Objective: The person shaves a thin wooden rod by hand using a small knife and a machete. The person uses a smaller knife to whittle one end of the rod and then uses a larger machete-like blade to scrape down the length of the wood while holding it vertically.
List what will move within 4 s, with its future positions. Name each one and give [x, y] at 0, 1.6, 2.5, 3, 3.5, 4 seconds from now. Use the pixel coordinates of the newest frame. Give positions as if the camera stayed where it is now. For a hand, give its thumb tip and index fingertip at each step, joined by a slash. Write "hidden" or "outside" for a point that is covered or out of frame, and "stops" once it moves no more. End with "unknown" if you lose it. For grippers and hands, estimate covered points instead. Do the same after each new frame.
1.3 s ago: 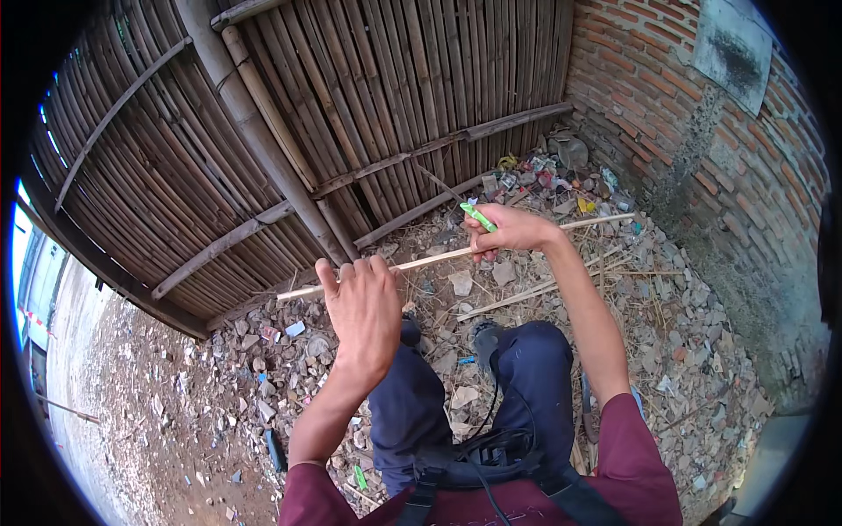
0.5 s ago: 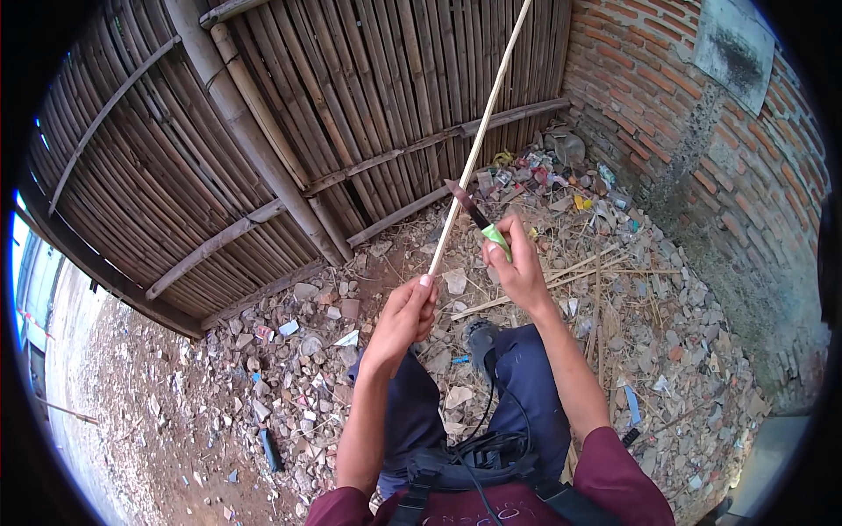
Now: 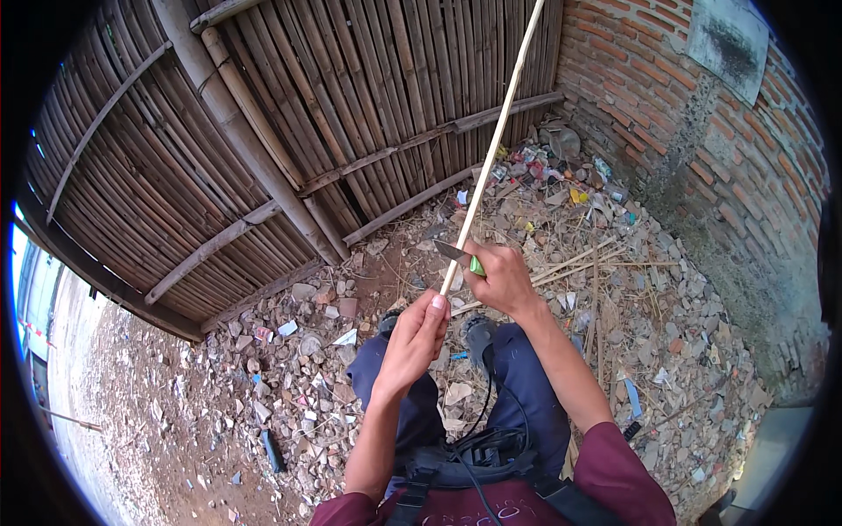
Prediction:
thin pale wooden rod: [493, 149] [511, 184] [525, 200] [514, 174] [525, 169] [528, 171]
small knife with green handle: [464, 259] [483, 252] [555, 167] [488, 291] [486, 292] [489, 281]
left hand: [439, 295]/[446, 320] [442, 357]/[435, 374] [432, 389]/[428, 400] [458, 342]/[460, 343] [470, 339]/[467, 335] [465, 344]/[463, 340]
right hand: [470, 264]/[465, 253] [488, 244]/[487, 245] [544, 184]/[533, 192] [498, 288]/[496, 284] [499, 285]/[500, 278] [500, 272]/[498, 266]

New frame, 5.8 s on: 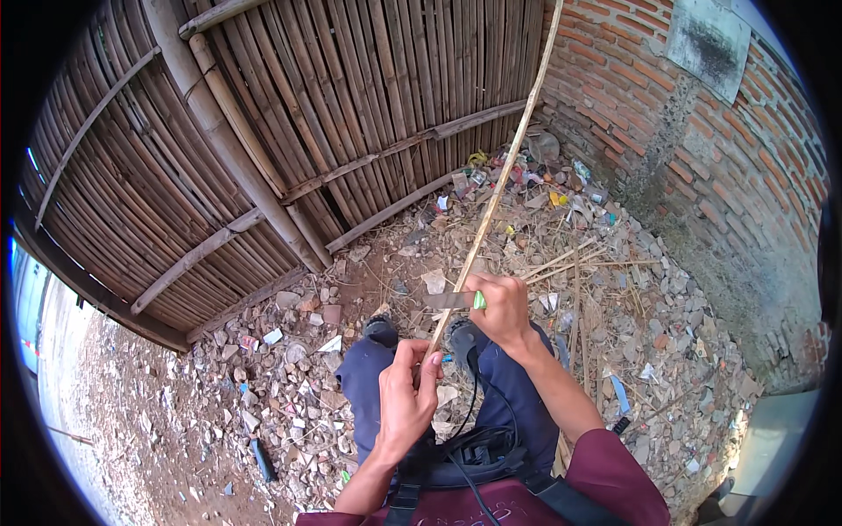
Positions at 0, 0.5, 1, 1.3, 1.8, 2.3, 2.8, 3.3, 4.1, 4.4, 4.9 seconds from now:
thin pale wooden rod: [504, 178] [510, 171] [505, 157] [503, 181] [500, 200] [500, 194] [492, 201] [482, 197] [491, 173] [481, 169] [470, 173]
small knife with green handle: [466, 300] [460, 306] [457, 292] [512, 200] [548, 203] [523, 241] [523, 238] [498, 262] [465, 307] [460, 302] [463, 267]
left hand: [433, 353]/[432, 353] [441, 346]/[433, 342] [436, 345]/[428, 340] [424, 375]/[416, 371] [409, 383]/[412, 388] [423, 369]/[433, 380] [443, 374]/[447, 376] [437, 360]/[436, 366] [451, 341]/[442, 342] [449, 342]/[438, 342] [440, 351]/[428, 354]
right hand: [474, 296]/[468, 288] [464, 303]/[465, 294] [471, 270]/[471, 266] [515, 201]/[513, 193] [527, 217]/[521, 207] [483, 257]/[465, 249] [484, 247]/[467, 241] [486, 263]/[474, 250] [468, 296]/[470, 295] [463, 290]/[467, 291] [470, 261]/[468, 259]

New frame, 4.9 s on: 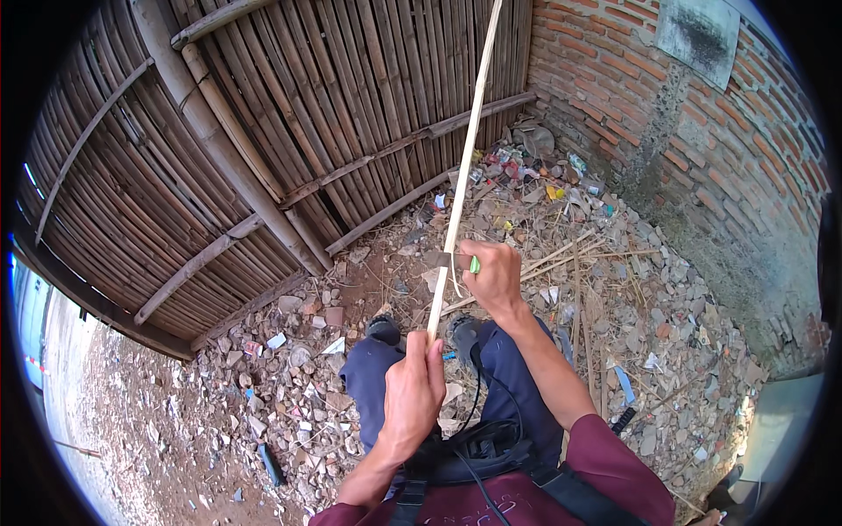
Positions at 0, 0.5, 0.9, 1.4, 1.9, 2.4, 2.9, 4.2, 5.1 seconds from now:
thin pale wooden rod: [464, 168] [494, 220] [468, 189] [486, 192] [481, 190] [486, 181] [488, 175] [481, 179] [464, 221]
small knife with green handle: [462, 262] [530, 165] [523, 209] [520, 210] [516, 222] [466, 300] [461, 312] [524, 200] [507, 214]
left hand: [441, 346]/[430, 349] [436, 401]/[428, 401] [421, 379]/[418, 389] [425, 380]/[427, 389] [433, 370]/[430, 377] [445, 355]/[438, 356] [451, 354]/[441, 355] [427, 369]/[422, 380] [438, 331]/[447, 324]
right hand: [469, 255]/[466, 254] [526, 177]/[525, 182] [508, 221]/[486, 208] [485, 220]/[462, 215] [488, 234]/[469, 226] [470, 292]/[463, 285] [465, 300]/[465, 296] [499, 208]/[473, 196] [462, 233]/[461, 227]

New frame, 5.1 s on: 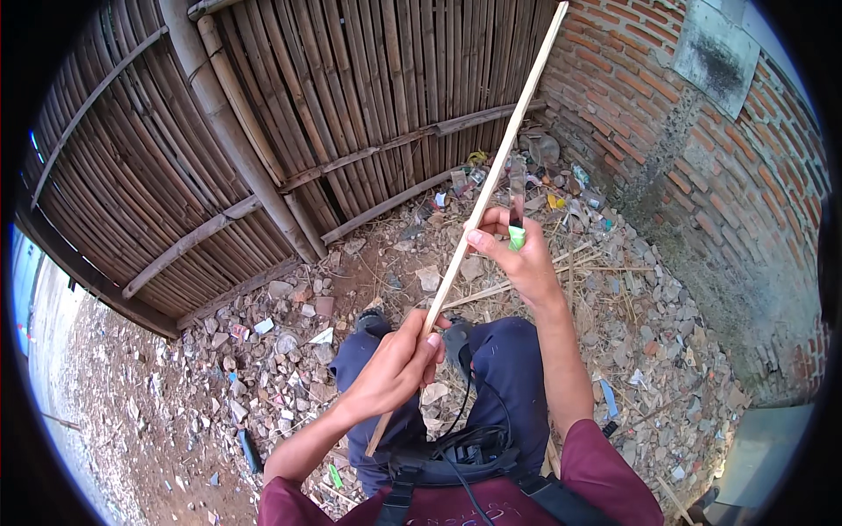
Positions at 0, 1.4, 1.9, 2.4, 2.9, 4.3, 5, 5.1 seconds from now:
thin pale wooden rod: [474, 224] [494, 195] [476, 229] [486, 246] [498, 236] [500, 227] [494, 234] [492, 235]
small knife with green handle: [517, 221] [466, 274] [501, 205] [544, 217] [549, 219] [485, 273] [502, 239] [500, 239]
left hand: [438, 333]/[446, 326] [450, 320]/[442, 321] [433, 341]/[424, 342] [423, 368]/[426, 378] [430, 360]/[426, 355] [450, 346]/[441, 351] [433, 354]/[426, 359] [436, 356]/[428, 360]
right hand: [471, 235]/[469, 229] [472, 259]/[474, 255] [506, 204]/[501, 205] [524, 223]/[509, 216] [516, 225]/[501, 218] [490, 256]/[492, 255] [499, 228]/[494, 236] [495, 233]/[494, 240]

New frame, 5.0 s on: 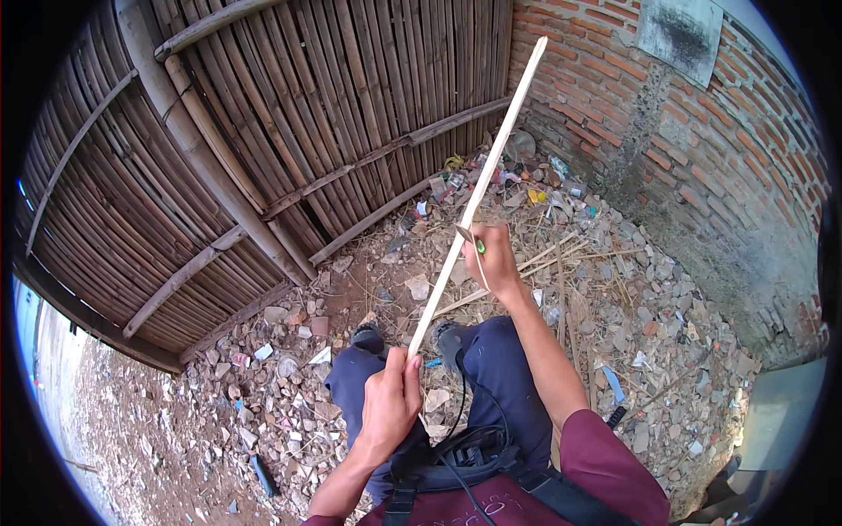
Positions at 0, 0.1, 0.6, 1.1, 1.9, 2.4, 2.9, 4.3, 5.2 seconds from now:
thin pale wooden rod: [460, 237] [460, 239] [479, 266] [424, 250] [477, 226] [445, 193] [445, 191] [479, 194] [490, 200]
small knife with green handle: [472, 241] [470, 241] [548, 183] [524, 219] [553, 183] [472, 258] [509, 246] [455, 284] [450, 310]
left hand: [415, 361]/[409, 366] [419, 363]/[411, 367] [420, 392]/[414, 399] [385, 358]/[385, 371] [379, 375]/[379, 377] [391, 359]/[398, 377] [397, 360]/[405, 376] [410, 369]/[412, 380] [407, 375]/[413, 381]
right hand: [468, 231]/[464, 239] [465, 235]/[465, 243] [534, 188]/[531, 194] [505, 226]/[485, 219] [523, 173]/[511, 164] [467, 272]/[485, 243] [504, 262]/[515, 250] [465, 301]/[464, 292] [461, 326]/[459, 315]

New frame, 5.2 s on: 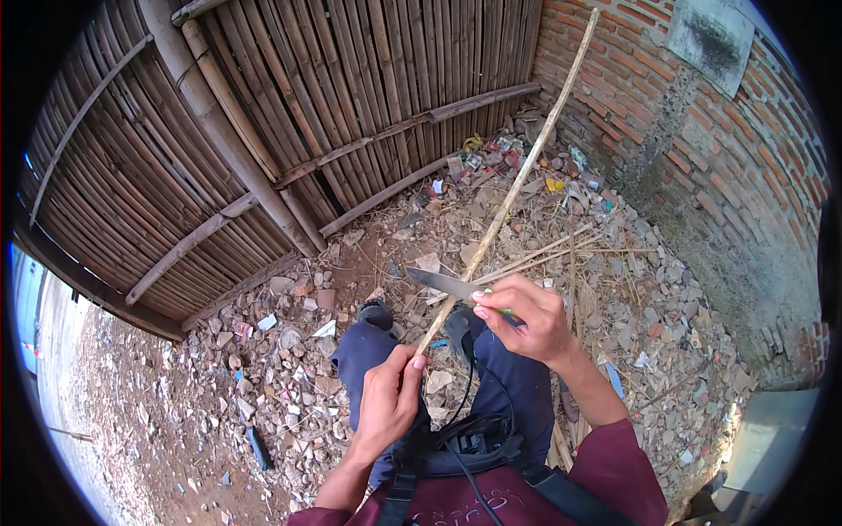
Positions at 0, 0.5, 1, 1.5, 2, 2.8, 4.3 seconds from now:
thin pale wooden rod: [518, 181] [522, 178] [516, 176] [517, 187] [520, 218] [428, 217] [479, 160]
small knife with green handle: [470, 292] [459, 321] [457, 318] [502, 254] [566, 191] [582, 181] [483, 212]
left hand: [419, 356]/[424, 364] [427, 356]/[425, 354] [426, 358]/[424, 354] [425, 367]/[424, 365] [416, 382]/[415, 382] [360, 399]/[367, 406] [405, 312]/[412, 329]
right hand: [480, 309]/[479, 298] [471, 336]/[468, 327] [470, 332]/[465, 324] [510, 272]/[513, 266] [561, 206]/[564, 202] [587, 183]/[586, 185] [468, 226]/[451, 216]

